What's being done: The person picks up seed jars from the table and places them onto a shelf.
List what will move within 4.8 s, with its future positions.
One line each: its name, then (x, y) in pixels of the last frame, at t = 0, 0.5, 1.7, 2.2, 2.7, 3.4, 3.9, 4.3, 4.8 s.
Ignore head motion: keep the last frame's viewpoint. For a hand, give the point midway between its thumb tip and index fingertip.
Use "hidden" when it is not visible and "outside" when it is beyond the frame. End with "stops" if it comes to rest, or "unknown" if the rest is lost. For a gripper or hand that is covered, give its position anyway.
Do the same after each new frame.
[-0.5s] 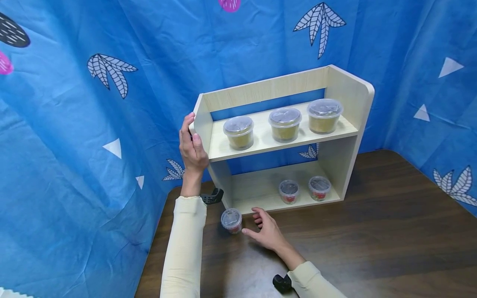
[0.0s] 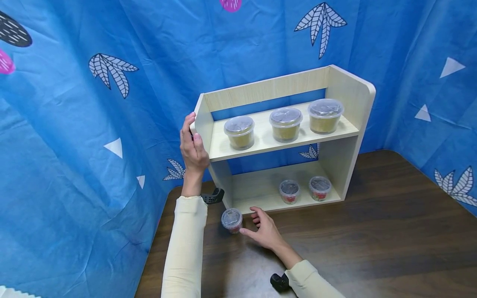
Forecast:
small clear lidded jar of red seeds: (233, 220) (233, 220) (232, 220) (232, 220) (232, 220) (233, 220) (236, 218) (238, 216) (243, 213)
right hand: (245, 221) (242, 222) (234, 222) (233, 222) (232, 222) (232, 222) (236, 220) (239, 219) (243, 216)

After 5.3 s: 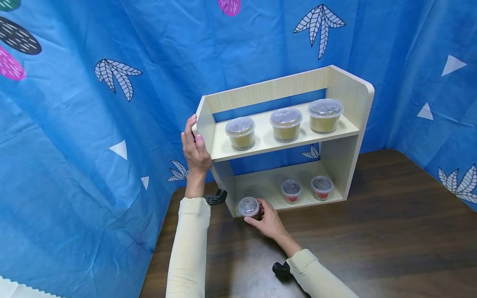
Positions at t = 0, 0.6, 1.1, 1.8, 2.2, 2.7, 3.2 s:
small clear lidded jar of red seeds: (249, 209) (253, 203) (257, 198) (260, 196) stops
right hand: (250, 211) (254, 205) (259, 201) (261, 198) (262, 198) (262, 198) (265, 200)

